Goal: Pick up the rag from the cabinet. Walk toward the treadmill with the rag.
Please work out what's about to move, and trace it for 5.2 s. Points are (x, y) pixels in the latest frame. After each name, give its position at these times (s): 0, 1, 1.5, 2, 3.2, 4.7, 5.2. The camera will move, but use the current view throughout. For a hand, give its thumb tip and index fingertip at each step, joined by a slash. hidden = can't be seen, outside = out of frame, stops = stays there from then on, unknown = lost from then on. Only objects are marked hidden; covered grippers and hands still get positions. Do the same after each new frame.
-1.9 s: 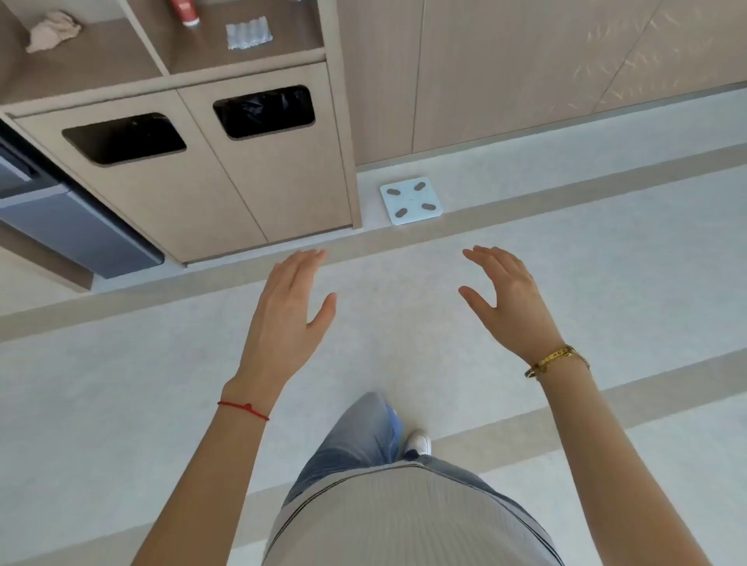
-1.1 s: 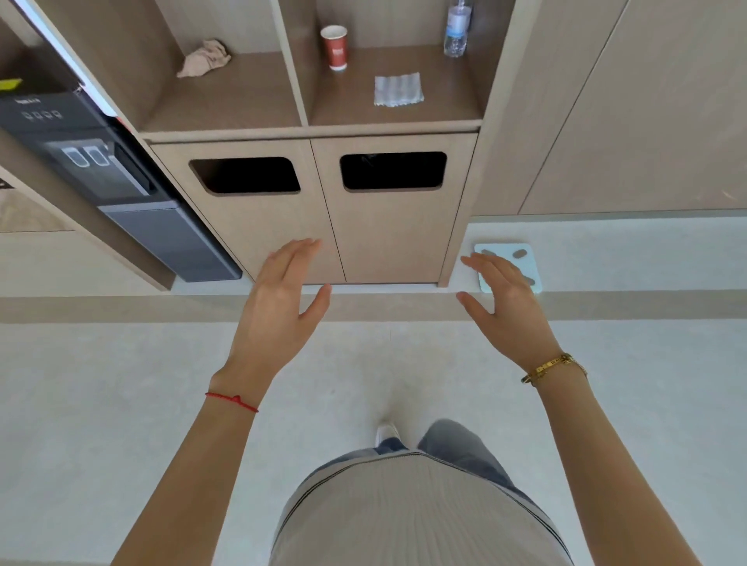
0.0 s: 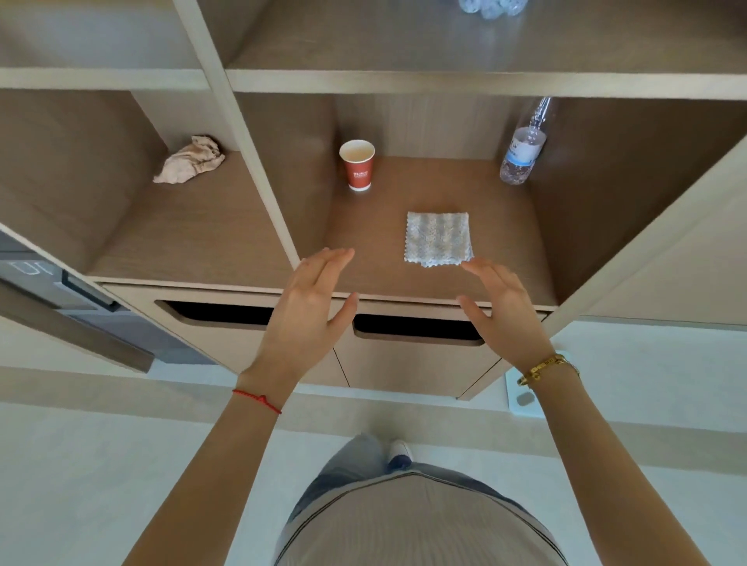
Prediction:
small grey-white rag: (438, 238) (434, 238) (445, 259) (469, 315) outside hidden hidden
left hand: (350, 294)/(346, 252) (377, 272)/(373, 249) (380, 271)/(385, 252) (394, 299)/(404, 282) outside unknown
right hand: (462, 296)/(462, 263) (444, 240)/(465, 232) (454, 256)/(465, 253) (477, 316)/(498, 302) outside unknown

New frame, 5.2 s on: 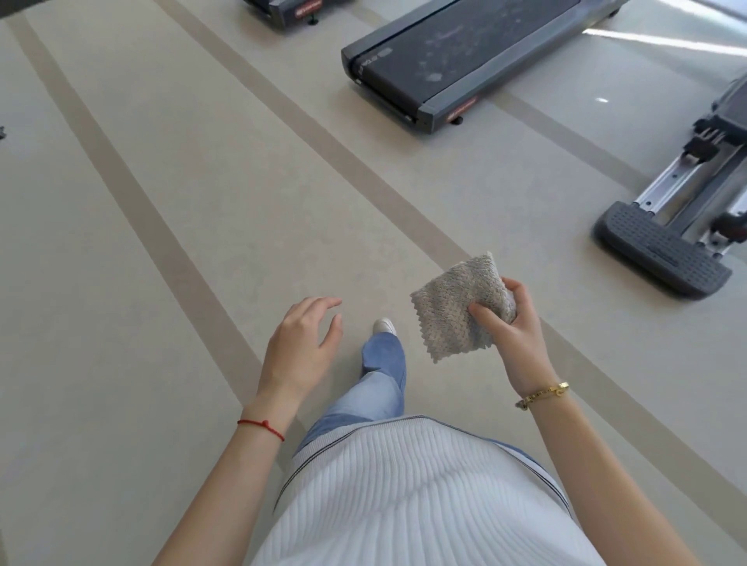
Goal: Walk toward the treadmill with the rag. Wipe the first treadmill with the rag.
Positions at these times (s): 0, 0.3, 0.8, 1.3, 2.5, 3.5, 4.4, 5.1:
small grey-white rag: (462, 307) (465, 157) (495, 56) outside outside (443, 52) (446, 62) (442, 58)
left hand: (334, 318)/(336, 304) (359, 161)/(362, 154) (414, 50)/(416, 49) outside outside (423, 71)/(419, 69) (421, 86)/(414, 82) (420, 86)/(414, 82)
right hand: (473, 306)/(485, 285) (475, 155)/(487, 139) (503, 53)/(512, 45) outside outside (446, 48)/(442, 44) (446, 72)/(439, 65) (439, 60)/(434, 58)

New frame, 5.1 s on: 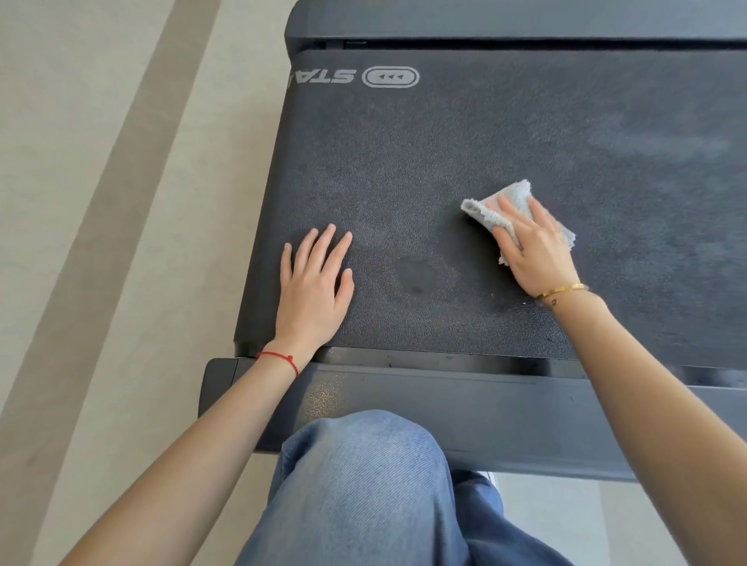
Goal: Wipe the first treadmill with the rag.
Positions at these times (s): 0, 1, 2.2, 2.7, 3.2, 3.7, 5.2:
small grey-white rag: (517, 222) (445, 222) (364, 129) (331, 89) (361, 87) (369, 103) (429, 68)
left hand: (344, 268)/(345, 236) (321, 259)/(322, 224) (315, 174)/(314, 144) stops
right hand: (500, 224)/(495, 200) (423, 228)/(413, 202) (346, 150)/(335, 125) (315, 106)/(300, 86) (348, 105)/(333, 81) (357, 120)/(345, 97) (408, 76)/(409, 55)

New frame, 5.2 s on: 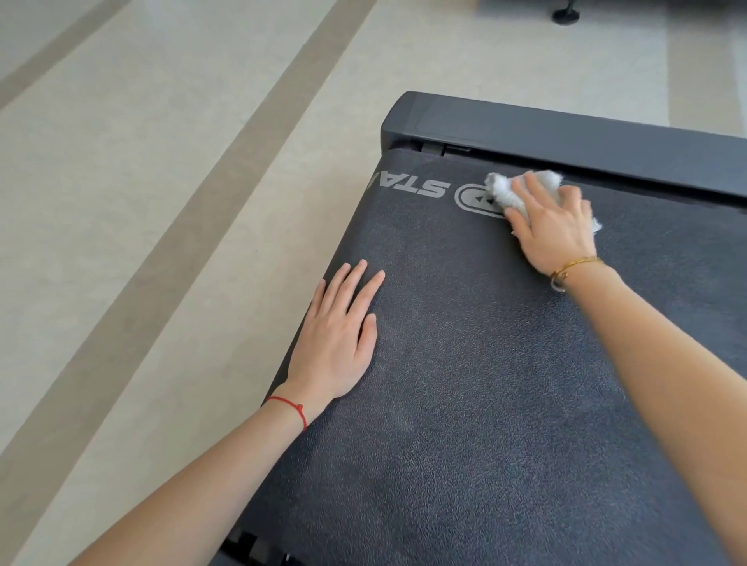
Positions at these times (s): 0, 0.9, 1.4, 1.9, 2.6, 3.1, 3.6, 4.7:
small grey-white rag: (540, 204) (549, 197) (538, 216) (505, 377) (446, 442) (402, 472) (401, 460) (451, 405)
left hand: (369, 311)/(377, 271) (367, 312)/(376, 271) (369, 313)/(377, 272) (368, 313)/(377, 273) (303, 429)/(316, 380) stops
right hand: (511, 209)/(518, 182) (520, 194)/(518, 171) (510, 228)/(508, 196) (479, 403)/(465, 354) (420, 468)/(412, 410) (380, 507)/(370, 447) (369, 488)/(368, 432) (427, 424)/(430, 373)

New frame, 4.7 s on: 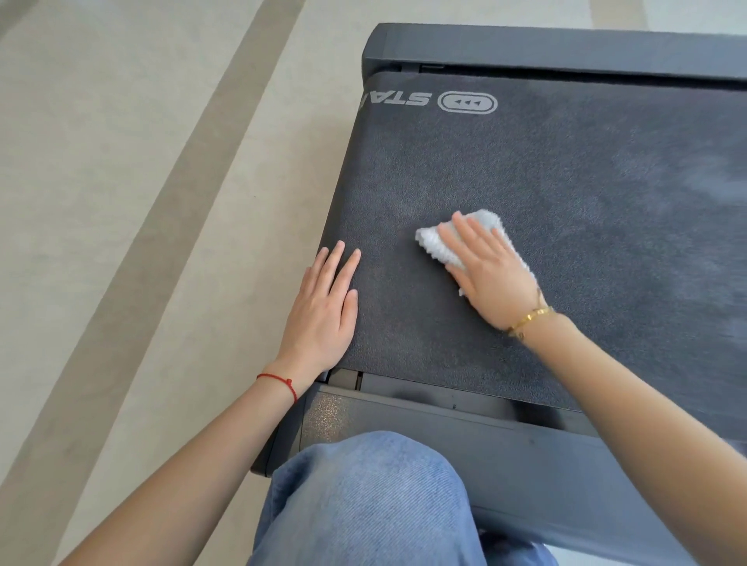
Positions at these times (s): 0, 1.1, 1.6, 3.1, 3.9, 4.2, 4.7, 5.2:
small grey-white rag: (467, 246) (601, 323) (595, 310) (574, 265) (580, 255) (572, 321) (576, 267) (559, 162)
left hand: (348, 290)/(352, 252) (454, 279)/(460, 237) (482, 268)/(482, 228) (482, 247)/(479, 206) (473, 241)/(482, 205) (474, 241)/(483, 206) (477, 228)/(477, 197) (493, 195)/(488, 161)
right hand: (451, 265)/(446, 228) (560, 326)/(574, 285) (609, 291)/(633, 249) (544, 274)/(542, 234) (558, 257)/(547, 218) (550, 340)/(526, 298) (553, 281)/(535, 240) (536, 157)/(532, 130)

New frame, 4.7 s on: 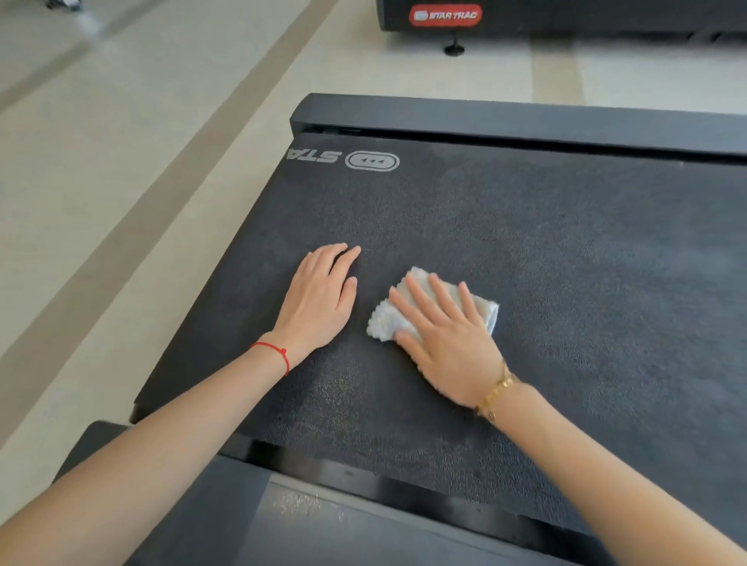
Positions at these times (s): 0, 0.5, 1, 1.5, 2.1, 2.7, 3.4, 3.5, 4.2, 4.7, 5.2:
small grey-white rag: (431, 319) (445, 215) (430, 163) (479, 209) (464, 301) (454, 352) (443, 432) (451, 439) (507, 427) (551, 353) (549, 254)
left hand: (347, 276)/(352, 246) (372, 244)/(373, 212) (374, 243)/(373, 212) (372, 245)/(374, 213) (372, 256)/(371, 224) (375, 283)/(375, 248) (375, 283)/(374, 249) (375, 284)/(375, 249) (428, 290)/(428, 253) (466, 273)/(461, 235) (471, 264)/(465, 229)
right hand: (402, 332)/(397, 289) (419, 210)/(421, 185) (404, 157)/(406, 141) (457, 207)/(450, 187) (437, 310)/(428, 273) (419, 361)/(413, 318) (407, 453)/(398, 398) (420, 463)/(407, 404) (476, 432)/(470, 376) (520, 365)/(504, 321) (522, 258)/(512, 228)

